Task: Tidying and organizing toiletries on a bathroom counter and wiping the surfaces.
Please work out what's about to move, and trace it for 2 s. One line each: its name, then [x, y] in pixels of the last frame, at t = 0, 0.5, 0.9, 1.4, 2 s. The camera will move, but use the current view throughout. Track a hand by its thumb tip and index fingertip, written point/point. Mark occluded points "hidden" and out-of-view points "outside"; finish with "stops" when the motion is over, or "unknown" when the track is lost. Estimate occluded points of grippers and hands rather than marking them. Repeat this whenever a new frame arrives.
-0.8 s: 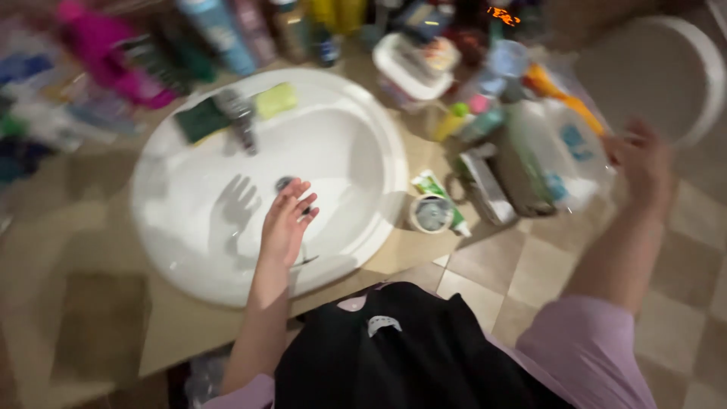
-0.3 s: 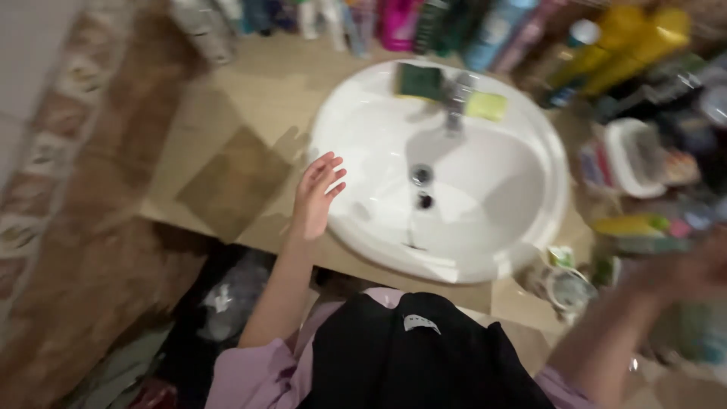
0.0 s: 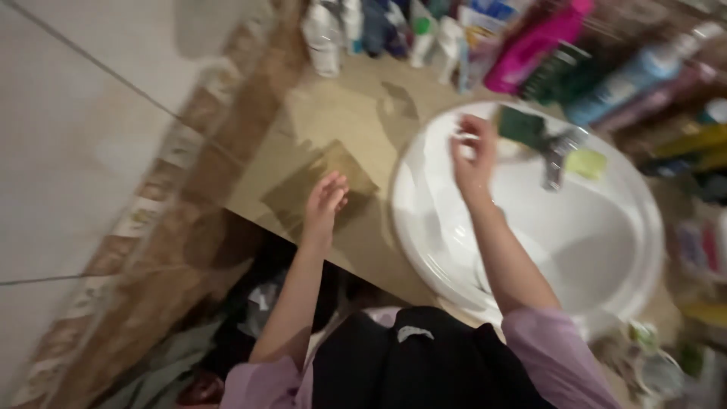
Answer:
clear pump soap bottle: [323, 41] [291, 16] [301, 43] [434, 149] [565, 237]
left hand: [336, 191]/[335, 175] [228, 202]/[223, 189] [255, 190]/[250, 176] [383, 160]/[386, 118] [556, 263]/[561, 207]
right hand: [453, 137]/[463, 121] [276, 29]/outside [311, 48]/[327, 12] [466, 169]/[440, 100] [538, 263]/[604, 219]

